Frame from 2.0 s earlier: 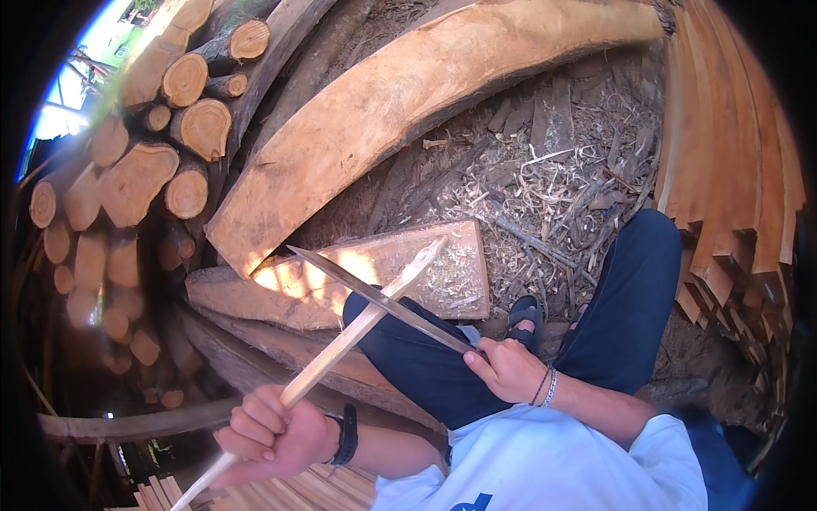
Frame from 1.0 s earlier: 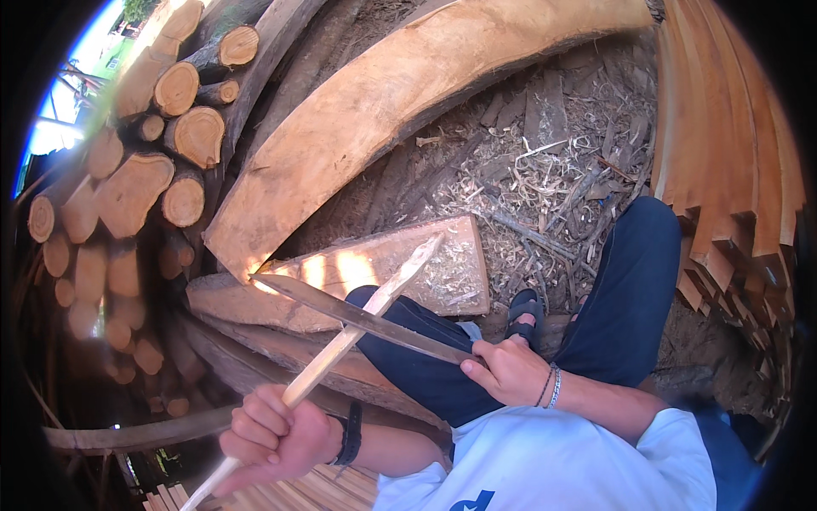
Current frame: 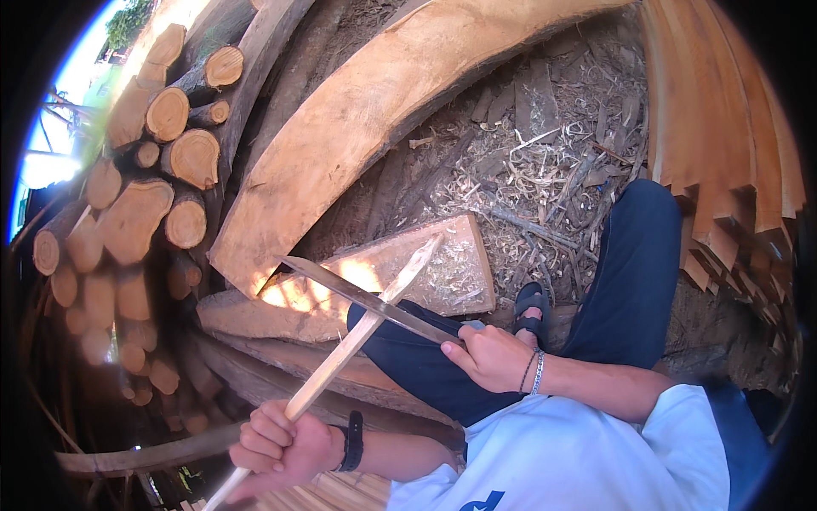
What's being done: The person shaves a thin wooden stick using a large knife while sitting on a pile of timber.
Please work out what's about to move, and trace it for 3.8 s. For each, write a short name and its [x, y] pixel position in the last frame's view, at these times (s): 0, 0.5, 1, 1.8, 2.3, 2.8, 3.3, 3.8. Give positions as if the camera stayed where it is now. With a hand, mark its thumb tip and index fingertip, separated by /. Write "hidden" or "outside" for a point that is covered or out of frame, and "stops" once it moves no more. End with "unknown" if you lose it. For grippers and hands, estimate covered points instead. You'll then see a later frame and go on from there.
thin pale wooden stick: [324, 373] [330, 371] [329, 369] [332, 374] [334, 373] stops
large knife with wooden handle: [391, 312] [387, 310] [392, 308] [375, 330] [397, 304] [404, 290] [409, 288] [411, 289]
right hand: [448, 345]/[473, 350] [449, 348]/[469, 359] [455, 344]/[482, 345] [446, 361]/[476, 356] [453, 348]/[480, 347] [459, 334]/[483, 339] [466, 322]/[489, 332] [469, 318]/[490, 329]

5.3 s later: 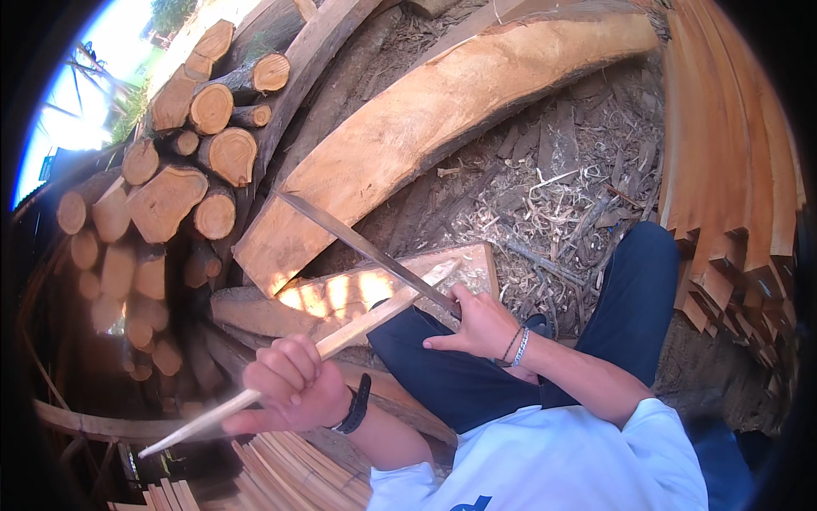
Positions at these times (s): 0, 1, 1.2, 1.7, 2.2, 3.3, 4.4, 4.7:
thin pale wooden stick: [334, 341] [486, 129] [504, 145] [511, 115] [514, 112] [432, 90] [272, 350] [278, 344]
large knife with wooden handle: [393, 266] [414, 164] [411, 189] [422, 172] [432, 151] [359, 180] [415, 298] [429, 290]
left hand: [224, 426]/[292, 398] [474, 363]/[468, 329] [364, 298]/[346, 291] [340, 324]/[313, 312] [321, 388]/[298, 363] [350, 221]/[266, 185] [217, 369]/[255, 361] [229, 356]/[274, 367]
right hand: [430, 341]/[457, 308] [454, 235]/[467, 225] [454, 244]/[466, 237] [463, 220]/[475, 213] [471, 196]/[487, 197] [433, 198]/[445, 188] [458, 346]/[476, 337] [464, 342]/[482, 338]

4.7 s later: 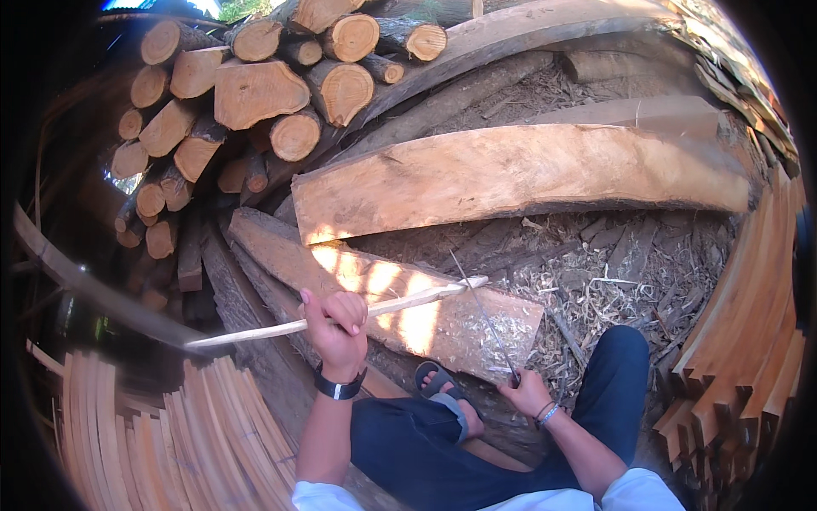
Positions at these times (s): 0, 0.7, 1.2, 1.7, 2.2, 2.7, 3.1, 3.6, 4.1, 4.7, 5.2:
thin pale wooden stick: [364, 310] [340, 338] [369, 354] [371, 348] [363, 330] [324, 221] [324, 187] [323, 196] stops
large knife with wooden handle: [490, 324] [449, 331] [408, 346] [414, 334] [409, 331] [435, 289] [436, 280] [437, 273] [440, 256] [439, 240] [430, 277]
left hand: [292, 293]/[341, 332] [291, 363]/[317, 388] [342, 416]/[332, 414] [331, 399]/[325, 415] [310, 356]/[314, 383] [263, 212]/[323, 233] [278, 169]/[330, 201] [274, 167]/[324, 200] [267, 167]/[315, 196] stops
right hand: [499, 387]/[514, 389] [481, 385]/[493, 390] [449, 380]/[461, 396] [460, 369]/[466, 384] [455, 369]/[462, 387] [472, 336]/[474, 372] [472, 324]/[476, 358] [476, 318]/[479, 353] [479, 304]/[482, 342] [479, 297]/[479, 337] [469, 321]/[477, 355]

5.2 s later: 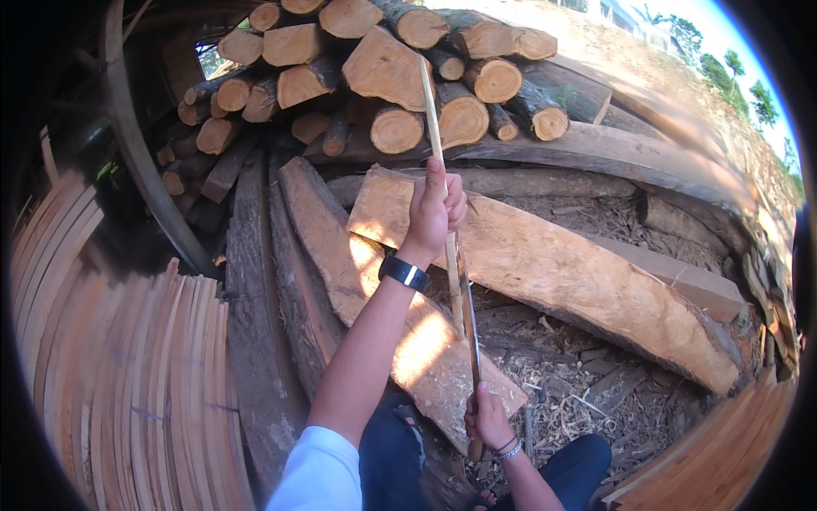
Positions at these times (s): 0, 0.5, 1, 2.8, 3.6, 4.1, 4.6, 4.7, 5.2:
thin pale wooden stick: [447, 215] [438, 217] hidden [428, 216] [437, 211] [430, 214] [426, 218] [435, 216] [433, 218]
large knife with wooden handle: [470, 327] [469, 337] [475, 318] [475, 328] [484, 330] [482, 322] [505, 306] [482, 333] [466, 345]
right hand: [484, 380]/[473, 411] [482, 386]/[471, 414] [490, 377]/[477, 408] [489, 388]/[476, 418] [502, 383]/[480, 415] [495, 386]/[478, 416] [505, 380]/[484, 410] [492, 389]/[476, 418] [482, 395]/[471, 423]

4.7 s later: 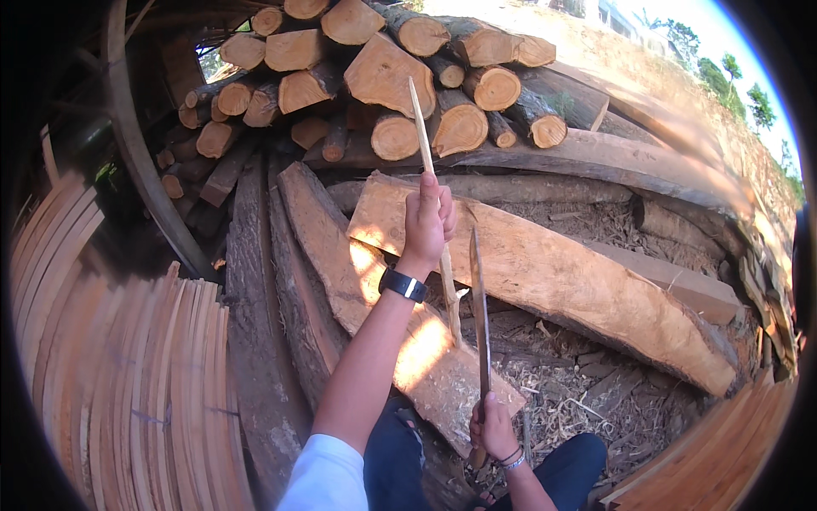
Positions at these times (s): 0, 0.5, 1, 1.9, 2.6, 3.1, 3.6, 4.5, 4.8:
large knife with wooden handle: [483, 337] [467, 349] [475, 345] [467, 352] [485, 331] [480, 356] [465, 352] [479, 357] [470, 357]
left hand: [415, 172]/[431, 219] [419, 170]/[433, 219] [434, 169]/[444, 219] [435, 171]/[445, 220] [432, 174]/[443, 223] [442, 173]/[450, 222] unknown
right hand: [492, 392]/[477, 420] [483, 397]/[472, 425] [495, 394]/[479, 423] [483, 399]/[472, 426] [489, 398]/[474, 425] [502, 392]/[486, 424] [475, 405]/[464, 430] [500, 405]/[474, 430] [484, 409]/[474, 428]

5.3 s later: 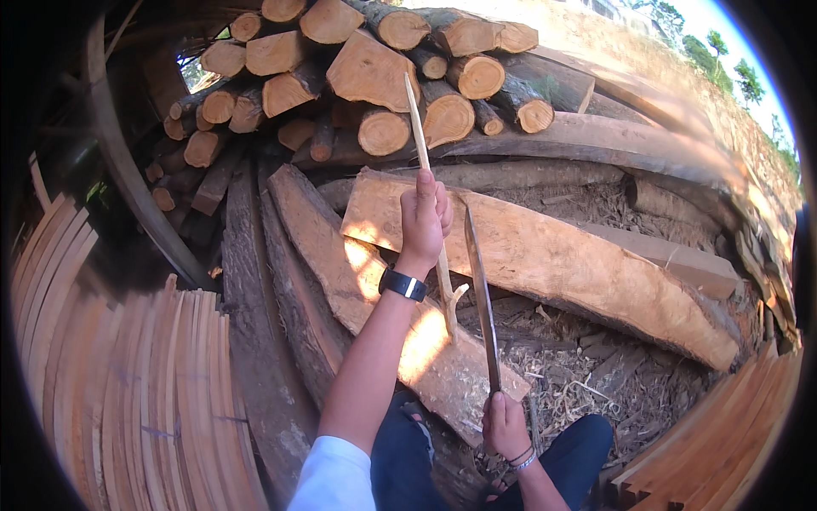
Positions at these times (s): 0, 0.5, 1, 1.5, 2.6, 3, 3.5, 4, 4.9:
thin pale wooden stick: [434, 220] [434, 222] [393, 252] [399, 276] [425, 268] [425, 268] [423, 272] [420, 272] hidden
large knife with wooden handle: [486, 326] [494, 325] [490, 353] [448, 350] [472, 333] [469, 335] [462, 354] [465, 348] [476, 319]
left hand: [417, 168]/[432, 215] [414, 171]/[428, 217] [348, 208]/[381, 250] [386, 232]/[385, 277] [388, 245]/[419, 281] [386, 243]/[417, 279] [381, 241]/[413, 278] [377, 240]/[409, 276] unknown
right hand: [497, 394]/[487, 414] [499, 391]/[486, 411] [491, 411]/[498, 422] [453, 409]/[454, 415] [485, 395]/[472, 416] [485, 397]/[474, 418] [481, 403]/[473, 419] [482, 400]/[472, 416] [490, 391]/[480, 413]

